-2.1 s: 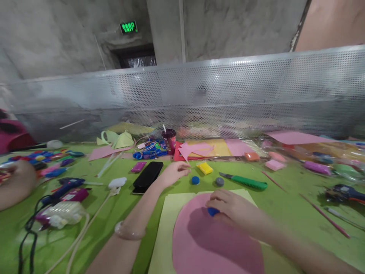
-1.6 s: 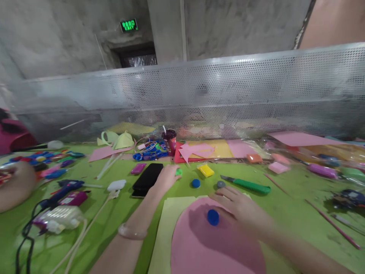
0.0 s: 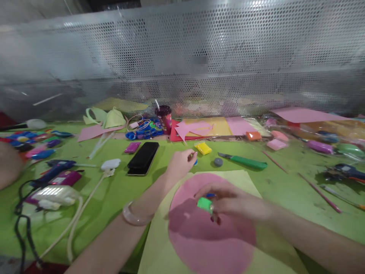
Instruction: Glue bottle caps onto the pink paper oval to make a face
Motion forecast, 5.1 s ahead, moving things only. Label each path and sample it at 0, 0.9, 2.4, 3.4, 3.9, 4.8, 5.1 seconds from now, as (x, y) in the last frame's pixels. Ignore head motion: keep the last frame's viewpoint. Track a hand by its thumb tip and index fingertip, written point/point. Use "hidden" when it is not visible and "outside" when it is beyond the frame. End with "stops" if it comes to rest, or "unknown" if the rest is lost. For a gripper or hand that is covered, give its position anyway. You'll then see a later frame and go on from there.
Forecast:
green bottle cap: (205, 204) (214, 174) (200, 177) (205, 166) (208, 166) (211, 168) (218, 174)
green utility knife: (243, 161) (243, 161) (232, 146) (227, 172) (229, 172) (230, 172) (240, 163)
left hand: (196, 153)/(195, 160) (210, 175)/(211, 166) (200, 185)/(203, 174) (208, 178)/(205, 161) (211, 179)/(207, 163) (213, 180)/(207, 163) (217, 184)/(213, 167)
right hand: (211, 211)/(196, 201) (212, 169)/(207, 173) (231, 151)/(227, 144) (222, 175)/(221, 171) (226, 168)/(224, 166) (226, 174)/(224, 170) (236, 165)/(232, 163)

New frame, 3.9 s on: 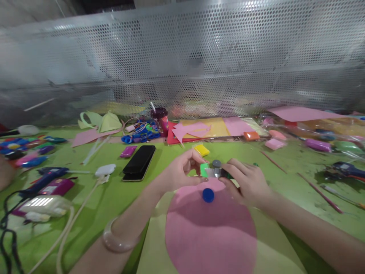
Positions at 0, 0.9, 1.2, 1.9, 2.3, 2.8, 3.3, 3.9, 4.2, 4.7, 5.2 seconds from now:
green bottle cap: (204, 170) (207, 172) (215, 178) (206, 163) (210, 167) (212, 168) stops
green utility knife: (227, 174) (229, 175) (238, 166) (231, 174) (231, 175) (232, 175) (240, 164) (232, 176) (231, 175) (235, 171) (232, 174)
left hand: (209, 183)/(204, 166) (211, 184)/(204, 166) (215, 188)/(211, 170) (209, 170)/(205, 159) (213, 176)/(210, 161) (214, 178)/(209, 164) stops
right hand: (224, 171)/(222, 168) (224, 177)/(222, 172) (234, 168)/(230, 165) (226, 175)/(224, 172) (225, 177)/(223, 173) (225, 177)/(223, 173) (232, 166)/(229, 166) (225, 177)/(223, 175) (224, 176)/(224, 175) (230, 172)/(227, 172) (226, 176)/(225, 174)

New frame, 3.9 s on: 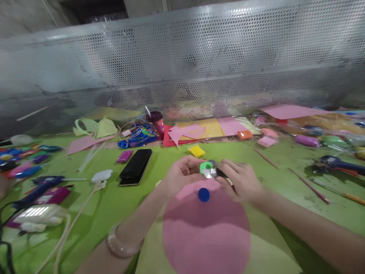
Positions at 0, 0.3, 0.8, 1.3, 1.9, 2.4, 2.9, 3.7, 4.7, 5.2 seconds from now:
green bottle cap: (206, 168) (206, 168) (205, 167) (206, 168) (205, 168) (205, 167) (205, 169) hidden (186, 185) (190, 180)
green utility knife: (222, 174) (222, 173) (225, 169) (223, 172) (223, 171) (223, 175) (223, 171) (217, 177) (214, 183) (218, 172)
left hand: (208, 178)/(204, 165) (208, 177)/(203, 164) (207, 175)/(201, 162) (208, 178)/(202, 164) (207, 178)/(202, 165) (206, 178)/(202, 164) (206, 179)/(202, 166) (189, 166)/(194, 174) (198, 201)/(196, 196) (194, 187)/(202, 183)
right hand: (217, 176)/(216, 174) (216, 175)/(217, 173) (221, 171)/(219, 170) (218, 174)/(218, 172) (217, 171)/(218, 170) (218, 175)/(217, 172) (218, 171)/(217, 170) (211, 182)/(215, 179) (210, 189)/(213, 181) (213, 176)/(214, 169)

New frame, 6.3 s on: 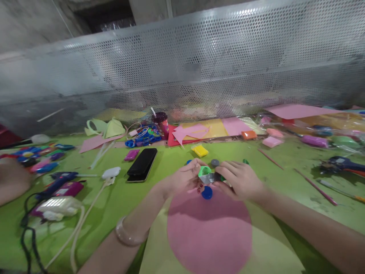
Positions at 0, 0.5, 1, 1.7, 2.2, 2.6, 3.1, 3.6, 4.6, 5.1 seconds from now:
green bottle cap: (205, 173) (206, 174) (198, 166) (205, 167) (205, 167) (207, 168) (204, 166) (208, 166) (205, 160) (206, 161)
green utility knife: (220, 177) (223, 173) (230, 154) (222, 172) (223, 173) (224, 171) (226, 171) (225, 172) (227, 169) (228, 169)
left hand: (204, 165)/(205, 170) (203, 165)/(206, 170) (197, 155)/(199, 163) (203, 158)/(207, 167) (202, 156)/(207, 165) (207, 159)/(206, 167) (201, 153)/(204, 165) (203, 157)/(208, 163) (201, 157)/(205, 157) (202, 158)/(205, 157)
right hand: (215, 181)/(216, 176) (218, 176)/(218, 172) (224, 152)/(226, 154) (214, 175)/(215, 170) (214, 174)/(216, 171) (215, 172)/(218, 170) (218, 172)/(220, 168) (218, 174)/(219, 169) (218, 171)/(221, 167) (220, 170)/(222, 167)

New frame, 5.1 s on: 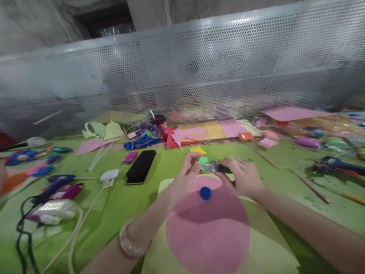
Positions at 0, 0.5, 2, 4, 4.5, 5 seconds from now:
green bottle cap: (204, 161) (203, 161) (198, 164) (194, 171) stops
green utility knife: (225, 169) (225, 169) (242, 161) (251, 160) stops
left hand: (200, 158)/(203, 158) (201, 159)/(202, 158) (198, 158)/(199, 163) (198, 170)/(199, 171) (199, 172)/(200, 172) (200, 173)/(200, 171)
right hand: (217, 171)/(219, 167) (218, 170)/(220, 167) (225, 155)/(230, 156) unknown

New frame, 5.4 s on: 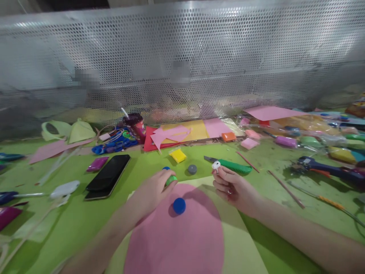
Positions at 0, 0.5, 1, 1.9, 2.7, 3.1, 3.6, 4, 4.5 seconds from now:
white wireless earbud: (216, 165) (203, 192) (208, 186) (218, 162) (225, 156) (225, 155) (225, 155) (222, 157) (222, 158)
right hand: (216, 168)/(218, 175) (206, 188)/(204, 198) (209, 184)/(208, 197) (219, 163)/(221, 172) (225, 156)/(227, 162) (225, 155)/(228, 161) (225, 155)/(228, 162) (222, 156)/(225, 165) (222, 155)/(225, 166)

